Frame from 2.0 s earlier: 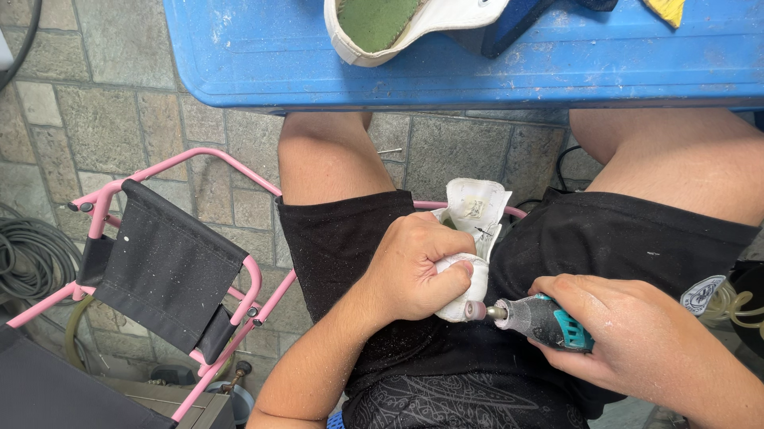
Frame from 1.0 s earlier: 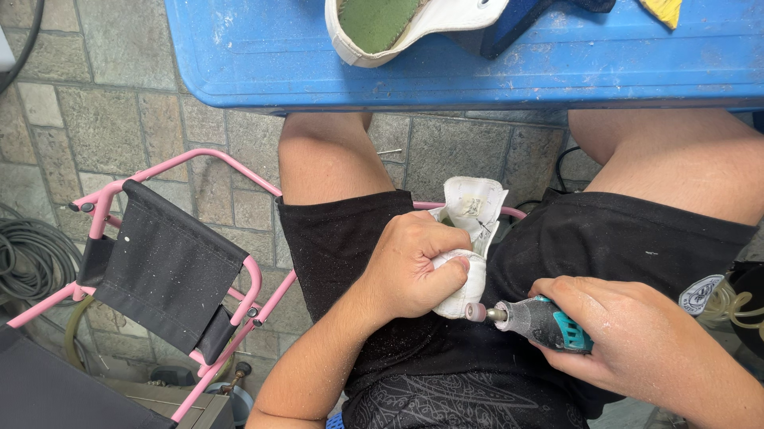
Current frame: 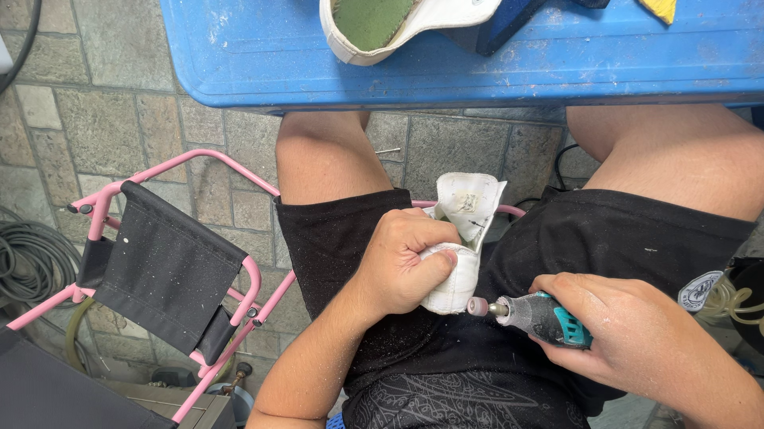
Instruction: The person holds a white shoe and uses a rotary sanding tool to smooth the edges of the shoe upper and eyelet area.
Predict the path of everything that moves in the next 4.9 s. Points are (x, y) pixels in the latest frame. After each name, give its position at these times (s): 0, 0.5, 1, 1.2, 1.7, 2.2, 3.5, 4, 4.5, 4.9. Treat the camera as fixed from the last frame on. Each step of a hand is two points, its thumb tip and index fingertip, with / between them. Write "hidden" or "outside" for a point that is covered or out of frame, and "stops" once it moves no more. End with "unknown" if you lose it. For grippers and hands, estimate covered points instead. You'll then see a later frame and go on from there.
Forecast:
white canvas shoe upper: (458, 245) (458, 245) (457, 248) (460, 253) (479, 295) (508, 296) (500, 258) (457, 246) (462, 255) (460, 257)
teal rotary sanding tool: (542, 319) (540, 319) (541, 318) (539, 319) (617, 317) (612, 327) (597, 306) (542, 330) stops
left hand: (451, 258)/(460, 260) (449, 256)/(455, 260) (440, 255)/(451, 265) (439, 255)/(451, 268) (411, 265)/(434, 279) (462, 250)/(479, 235) (481, 291)/(468, 207) (450, 312)/(447, 210) (454, 318)/(457, 236) (456, 318)/(459, 237)
right hand: (539, 347)/(532, 290) (537, 347)/(532, 289) (538, 345)/(534, 287) (535, 347)/(531, 290) (579, 349)/(580, 292) (586, 374)/(566, 312) (561, 357)/(555, 290) (526, 369)/(515, 307) (521, 365)/(513, 296) (529, 365)/(522, 293)

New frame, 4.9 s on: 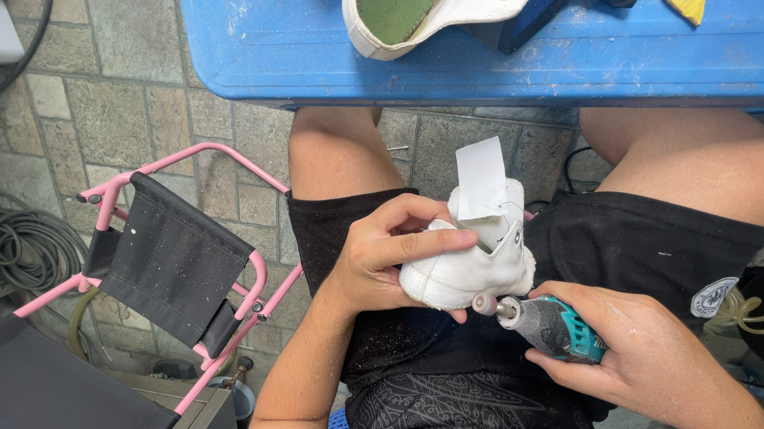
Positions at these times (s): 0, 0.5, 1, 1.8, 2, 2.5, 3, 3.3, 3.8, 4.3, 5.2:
white canvas shoe upper: (473, 256) (476, 254) (473, 247) (467, 243) (465, 243) (464, 243) (468, 250) (469, 264) (443, 259) (444, 269) (446, 265)
teal rotary sanding tool: (553, 328) (554, 327) (553, 325) (552, 326) (555, 327) (553, 325) (556, 325) (553, 326) (562, 318) (590, 314) (551, 310)
left hand: (466, 319)/(472, 236) (473, 316)/(479, 237) (477, 295)/(491, 239) (483, 300)/(500, 245) (481, 302)/(498, 251) (478, 294)/(504, 250) (471, 314)/(474, 240) (457, 326)/(454, 235) (383, 308)/(400, 252) (402, 352)/(399, 289) (437, 274)/(452, 259)
right hand: (536, 367)/(530, 294) (536, 363)/(533, 293) (539, 359)/(538, 296) (539, 358)/(538, 293) (539, 358)/(541, 296) (542, 358)/(540, 294) (541, 356)/(543, 293) (542, 359)/(542, 295) (559, 346)/(555, 277) (580, 345)/(570, 277) (569, 344)/(548, 274)

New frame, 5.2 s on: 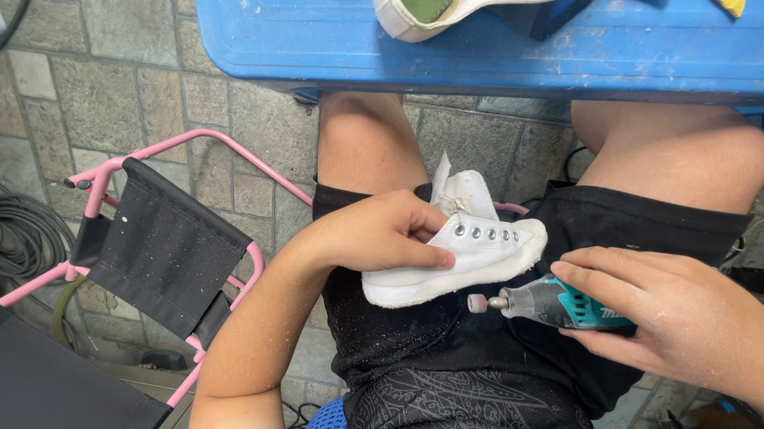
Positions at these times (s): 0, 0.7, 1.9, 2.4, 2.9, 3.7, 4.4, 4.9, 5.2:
teal rotary sanding tool: (561, 304) (560, 296) (532, 299) (529, 299) (531, 297) (527, 294) (548, 292) (537, 293) (546, 290)
left hand: (450, 265)/(464, 251) (471, 267)/(470, 260) (475, 270)/(478, 256) (474, 269)/(477, 255) (471, 268)/(474, 255) (469, 268)/(470, 251) (462, 267)/(466, 256) stops
right hand: (579, 338)/(559, 268) (568, 329)/(554, 258) (549, 336)/(531, 264) (545, 334)/(526, 262) (546, 331)/(527, 260) (542, 327)/(525, 259) (560, 322)/(544, 258) stops

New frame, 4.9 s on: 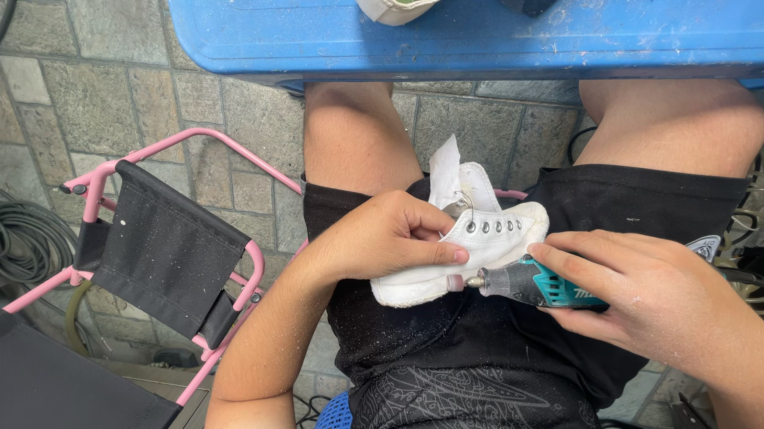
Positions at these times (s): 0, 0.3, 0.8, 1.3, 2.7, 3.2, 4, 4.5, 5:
white canvas shoe upper: (460, 249) (460, 249) (460, 250) (468, 210) (370, 206) stops
teal rotary sanding tool: (541, 285) (550, 282) (549, 283) (616, 303) (498, 292) (500, 298) (509, 300) (492, 293) (494, 290)
left hand: (462, 262)/(465, 255) (462, 263)/(465, 254) (460, 264)/(466, 255) (459, 293)/(457, 224) (414, 255)/(414, 228) (410, 250)/(409, 224) (409, 250)/(409, 223) (412, 250)/(421, 230) (414, 254)/(423, 233)
right hand: (558, 318)/(538, 248) (561, 313)/(543, 245) (562, 312)/(543, 244) (595, 339)/(614, 260) (482, 329)/(486, 268) (493, 336)/(491, 272) (497, 333)/(496, 271) (479, 327)/(482, 265) (481, 324)/(485, 262)

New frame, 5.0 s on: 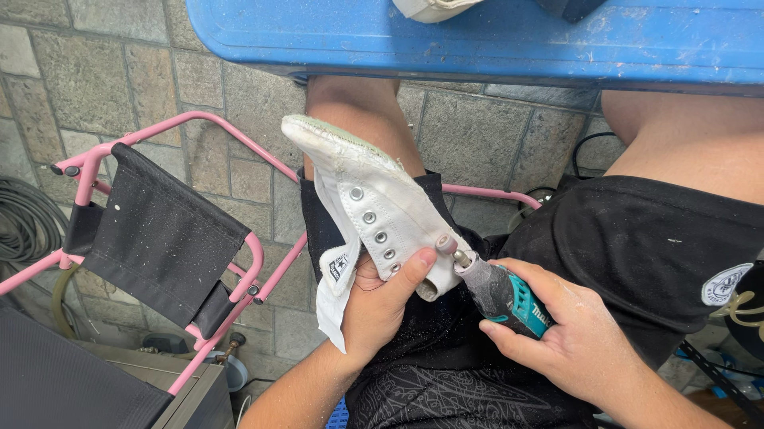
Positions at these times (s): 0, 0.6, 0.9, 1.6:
white canvas shoe upper: (381, 209) (380, 210) (382, 209) (484, 277)
teal rotary sanding tool: (503, 297) (509, 303) (511, 290) (625, 323)
left hand: (424, 258)/(433, 236) (423, 259)/(431, 234) (424, 265)/(430, 245) (476, 299)/(477, 296)
right hand: (489, 332)/(494, 268) (491, 336)/(495, 273) (499, 327)/(505, 262) (618, 364)/(605, 273)

